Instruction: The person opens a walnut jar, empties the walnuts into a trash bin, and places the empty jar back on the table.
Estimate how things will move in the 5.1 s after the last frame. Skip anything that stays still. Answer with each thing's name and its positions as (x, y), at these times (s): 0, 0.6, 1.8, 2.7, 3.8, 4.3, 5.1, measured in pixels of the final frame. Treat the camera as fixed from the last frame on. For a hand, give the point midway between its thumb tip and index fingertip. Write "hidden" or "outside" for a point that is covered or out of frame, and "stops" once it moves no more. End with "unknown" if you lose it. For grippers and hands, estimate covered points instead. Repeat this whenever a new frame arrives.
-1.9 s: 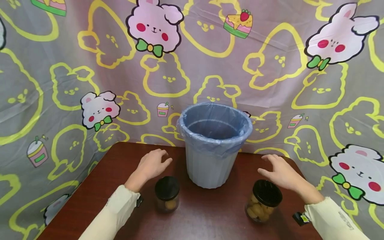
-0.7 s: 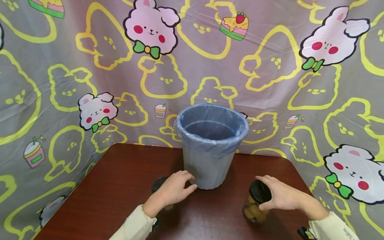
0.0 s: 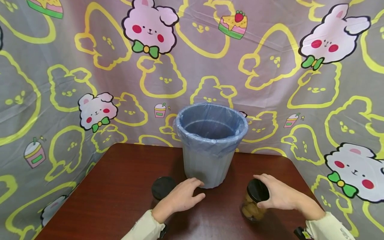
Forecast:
clear jar of walnuts: (254, 205) (241, 201) (225, 193) (222, 192) stops
black round jar lid: (258, 191) (251, 187) (241, 180) (237, 180) stops
left hand: (204, 191) (209, 196) (215, 197) stops
right hand: (254, 191) (247, 187) (236, 181) (231, 181) stops

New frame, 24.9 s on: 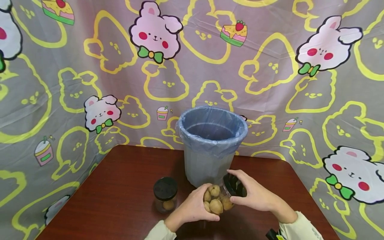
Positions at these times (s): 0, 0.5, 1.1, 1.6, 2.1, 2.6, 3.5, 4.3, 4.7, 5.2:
clear jar of walnuts: (220, 197) (220, 198) (220, 196) (219, 196) (219, 198) (219, 198) (217, 195) (214, 191) stops
black round jar lid: (235, 187) (236, 188) (234, 185) (234, 186) (234, 187) (236, 186) (239, 185) (246, 184) (250, 184) (252, 184)
left hand: (217, 202) (218, 204) (219, 202) (217, 202) (217, 204) (217, 204) (214, 201) (212, 197) stops
right hand: (228, 185) (228, 188) (228, 180) (227, 182) (227, 186) (228, 185) (232, 184) (239, 183) (242, 183) (245, 183)

